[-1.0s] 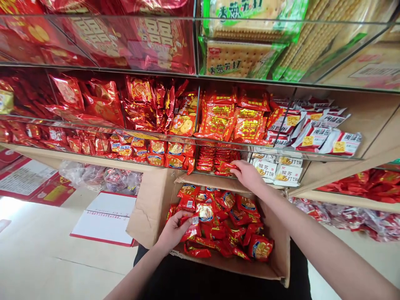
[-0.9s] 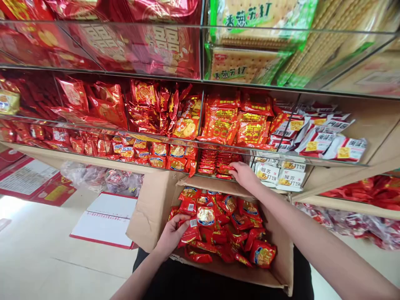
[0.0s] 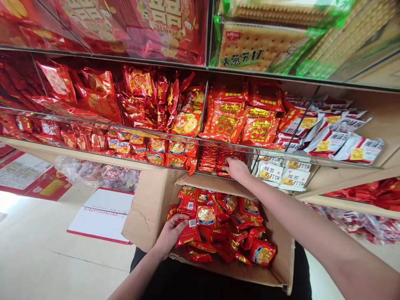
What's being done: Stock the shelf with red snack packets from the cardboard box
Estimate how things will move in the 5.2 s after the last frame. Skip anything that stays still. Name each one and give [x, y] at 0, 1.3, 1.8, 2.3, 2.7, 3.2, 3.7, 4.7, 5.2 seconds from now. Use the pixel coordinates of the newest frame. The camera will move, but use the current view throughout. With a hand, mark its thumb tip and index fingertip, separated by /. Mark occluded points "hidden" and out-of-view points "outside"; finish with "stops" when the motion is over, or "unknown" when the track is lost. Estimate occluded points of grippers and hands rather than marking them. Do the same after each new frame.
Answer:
red and gold snack packet: [189, 232] [189, 232] [189, 231] [189, 231] [210, 239] [221, 237] [218, 234] hidden hidden
left hand: [189, 219]/[188, 219] [188, 219]/[188, 219] [189, 219]/[188, 218] [190, 220]/[187, 218] [212, 238]/[206, 216] [214, 226]/[211, 211] [210, 226]/[208, 205] [172, 207]/[171, 191] [170, 206]/[170, 193]
right hand: [222, 167]/[226, 165] [211, 169]/[212, 166] [220, 170]/[225, 158] [212, 171]/[218, 157] [223, 222]/[219, 201] [231, 242]/[229, 228] [240, 235]/[235, 222] unknown

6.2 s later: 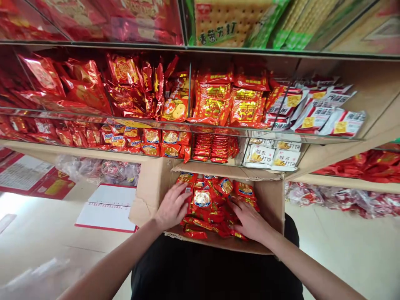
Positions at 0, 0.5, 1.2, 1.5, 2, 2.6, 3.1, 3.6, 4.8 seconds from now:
red and gold snack packet: hidden hidden hidden hidden [221, 212] [213, 211] [198, 204] [197, 206] [217, 218]
red and gold snack packet: hidden hidden hidden hidden hidden hidden [232, 202] [233, 203] [218, 211]
left hand: [187, 204]/[192, 191] [191, 209]/[200, 200] [189, 209]/[197, 205] [193, 207]/[199, 199] [220, 216]/[223, 201] [209, 204]/[207, 199] [190, 201]/[189, 199] [189, 201]/[189, 197] [218, 222]/[214, 206]
right hand: [234, 220]/[228, 205] [231, 201]/[232, 199] [230, 214]/[227, 217] [239, 212]/[233, 217] [239, 210]/[233, 204] [229, 207]/[226, 215] [230, 213]/[227, 213] [234, 216]/[229, 214] [222, 222]/[223, 202]

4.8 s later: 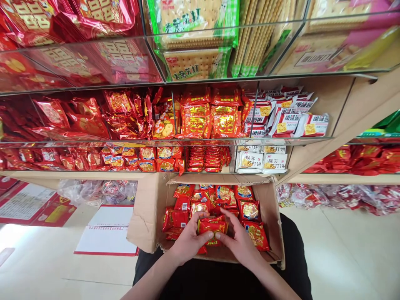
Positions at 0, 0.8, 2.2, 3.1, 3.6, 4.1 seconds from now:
red and gold snack packet: [212, 228] [232, 225] hidden hidden hidden [175, 227]
red and gold snack packet: [213, 222] [234, 221] hidden hidden hidden hidden
left hand: [213, 233]/[209, 217] [216, 221]/[213, 203] unknown
right hand: [218, 233]/[219, 212] [237, 227]/[241, 215] [199, 154]/[200, 150] unknown

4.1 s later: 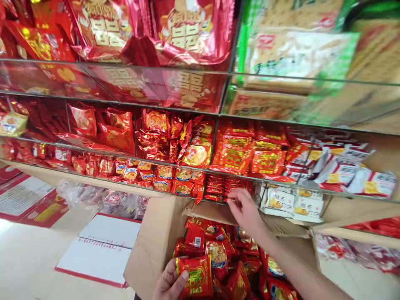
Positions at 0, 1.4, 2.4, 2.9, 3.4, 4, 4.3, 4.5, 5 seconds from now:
left hand: [191, 272]/[191, 258] [174, 257]/[167, 233] [173, 258]/[168, 234] [173, 256]/[167, 233] [176, 253]/[166, 230] [179, 248]/[167, 225] [199, 270]/[199, 248] [223, 292]/[230, 270] [222, 292]/[227, 283]

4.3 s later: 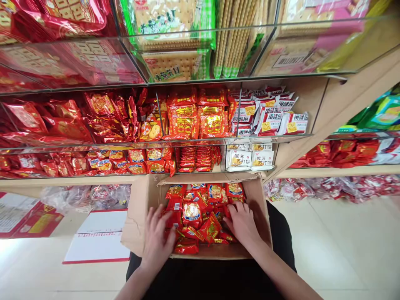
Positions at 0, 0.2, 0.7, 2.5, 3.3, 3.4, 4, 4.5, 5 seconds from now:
left hand: [171, 226]/[170, 211] [193, 236]/[198, 221] [193, 237]/[198, 230] [154, 219]/[143, 206] [154, 219]/[142, 206] [155, 219]/[142, 205] [188, 219]/[191, 202] [193, 221]/[193, 208] [192, 219]/[193, 206]
right hand: [228, 216]/[227, 207] [224, 226]/[220, 214] [218, 229]/[208, 215] unknown

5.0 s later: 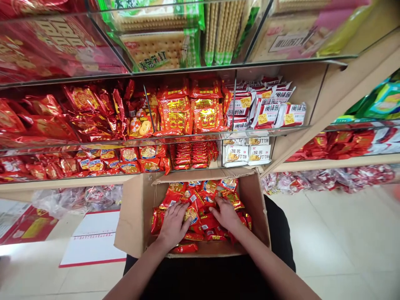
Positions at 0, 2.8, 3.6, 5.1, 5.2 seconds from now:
left hand: [189, 218]/[190, 204] [151, 213]/[138, 200] [156, 212]/[143, 197] [194, 226]/[201, 217] [190, 219]/[195, 211]
right hand: [213, 206]/[215, 198] [189, 141]/[191, 139] [230, 223]/[226, 206] [210, 217]/[207, 211] [210, 220]/[207, 213]

